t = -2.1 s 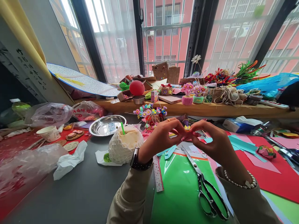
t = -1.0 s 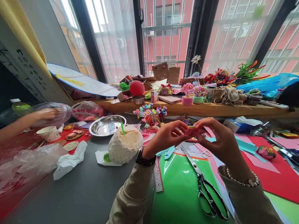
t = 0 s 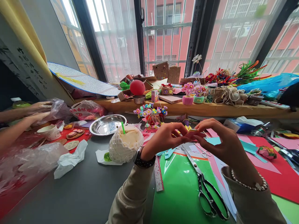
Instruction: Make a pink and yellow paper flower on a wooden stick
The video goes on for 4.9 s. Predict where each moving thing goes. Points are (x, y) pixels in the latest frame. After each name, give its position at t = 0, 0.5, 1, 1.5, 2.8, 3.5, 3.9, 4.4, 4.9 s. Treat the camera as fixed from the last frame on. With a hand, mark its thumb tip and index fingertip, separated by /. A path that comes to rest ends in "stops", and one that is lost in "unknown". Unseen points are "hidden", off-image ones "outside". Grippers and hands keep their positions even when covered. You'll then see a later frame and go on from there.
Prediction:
left hand: (195, 141)/(188, 138) (193, 134)/(188, 129) (193, 136)/(188, 130) (193, 136)/(188, 131) (192, 134)/(189, 130) (191, 136)/(189, 132) (193, 136)/(188, 131) (192, 136)/(189, 133) (189, 134)/(189, 133)

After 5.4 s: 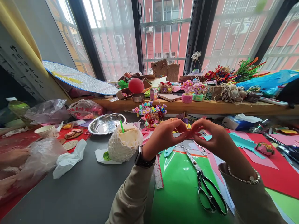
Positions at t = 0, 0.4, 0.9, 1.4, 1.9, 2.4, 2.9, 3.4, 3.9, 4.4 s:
pink and yellow folded paper flower: (189, 128) (190, 128) (188, 125) (192, 123) (193, 124) (195, 124) (195, 123) (193, 123) (191, 123) (191, 122)
left hand: (190, 135)/(187, 133) (187, 131)/(187, 132) (187, 128)/(187, 128) (187, 129)/(186, 122) (190, 129)/(188, 126) (192, 130)/(191, 126) (192, 129)/(191, 125) (192, 128)/(189, 125) (187, 128)/(184, 125) (187, 128)/(184, 126)
right hand: (195, 135)/(192, 131) (196, 132)/(195, 132) (194, 131)/(193, 132) (196, 126)/(199, 123) (195, 127)/(200, 124) (198, 126)/(202, 123) (199, 125)/(202, 124) (199, 123)/(201, 123) (196, 125)/(195, 123) (195, 125)/(195, 124)

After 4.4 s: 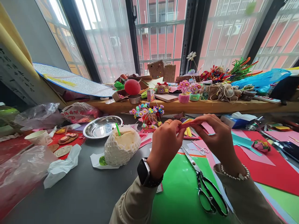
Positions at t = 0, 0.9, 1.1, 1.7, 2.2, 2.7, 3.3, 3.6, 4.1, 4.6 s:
pink and yellow folded paper flower: (188, 123) (188, 124) (188, 124) (189, 125) (189, 129) (189, 129) (188, 129) (188, 125) (188, 124) (192, 121)
left hand: (185, 129)/(181, 127) (188, 128)/(184, 126) (190, 128)/(184, 126) (189, 130)/(184, 129) (189, 134)/(185, 131) (189, 136)/(186, 131) (188, 134)/(183, 130) (190, 134)/(187, 129) (191, 129)/(186, 126) (196, 127)/(193, 126)
right hand: (192, 126)/(192, 124) (191, 127)/(193, 123) (193, 127)/(193, 123) (192, 129)/(190, 127) (191, 134)/(189, 130) (192, 135)/(194, 134) (192, 134)/(194, 134) (193, 129)/(194, 129) (191, 129)/(188, 128) (196, 127)/(196, 125)

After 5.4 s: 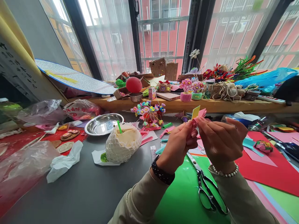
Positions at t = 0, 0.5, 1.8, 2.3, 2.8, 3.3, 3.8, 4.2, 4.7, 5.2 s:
pink and yellow folded paper flower: (196, 118) (199, 115) (191, 120) (191, 123) (189, 124) (188, 123) (194, 117) (194, 117) (193, 118) (195, 119)
left hand: (195, 120)/(195, 133) (195, 121)/(196, 114) (189, 121)/(193, 113) (190, 123)/(195, 118) (188, 123)/(194, 116) (188, 120)/(191, 116) (196, 127)/(190, 117) (188, 120)/(186, 117) (193, 124)/(193, 119) (194, 126)/(190, 117)
right hand: (199, 127)/(197, 121) (210, 117)/(199, 120) (190, 131)/(191, 130) (189, 130)/(190, 130) (192, 125)/(191, 127) (188, 131)/(189, 128) (194, 123)/(197, 121) (195, 123)/(196, 123) (199, 123)/(197, 124) (198, 124)/(198, 124)

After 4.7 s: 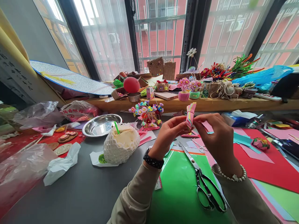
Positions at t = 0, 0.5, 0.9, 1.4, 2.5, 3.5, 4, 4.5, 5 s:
left hand: (189, 123)/(190, 118) (190, 125)/(187, 117) (188, 125)/(183, 119) (193, 130)/(189, 115) (193, 125)/(193, 132) (191, 124)/(192, 130) (190, 123)/(191, 128) (190, 123)/(192, 128) (190, 121)/(193, 122)
right hand: (195, 122)/(194, 123) (194, 123)/(195, 123) (194, 123)/(195, 123) (198, 120)/(198, 120) (193, 124)/(188, 118) (192, 124)/(186, 117) (190, 125)/(185, 117) (191, 125)/(187, 119) (195, 126)/(195, 114)

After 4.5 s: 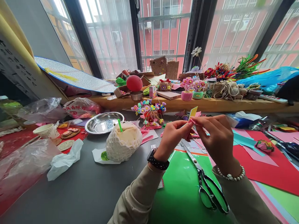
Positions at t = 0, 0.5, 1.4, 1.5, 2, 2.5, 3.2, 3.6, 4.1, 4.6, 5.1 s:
pink and yellow folded paper flower: (193, 118) (195, 115) (189, 126) (189, 126) (192, 125) (190, 128) (190, 126) (195, 125) (195, 126) (190, 131) (194, 135)
left hand: (196, 122)/(197, 127) (195, 120)/(199, 121) (192, 125)/(193, 123) (192, 126)/(194, 124) (183, 117)/(188, 118) (193, 135)/(196, 126) (193, 131)/(197, 124) (204, 141)/(205, 130) (203, 140)/(202, 130) (193, 137)/(190, 126) (194, 129)/(187, 121)
right hand: (196, 124)/(192, 118) (201, 125)/(202, 114) (210, 122)/(205, 121) (206, 125)/(203, 128) (202, 130)/(202, 130) (199, 131)/(200, 132) (202, 129)/(201, 129) (200, 129)/(201, 130) (199, 129)/(200, 131) (199, 127)/(198, 124) (194, 131)/(191, 123)

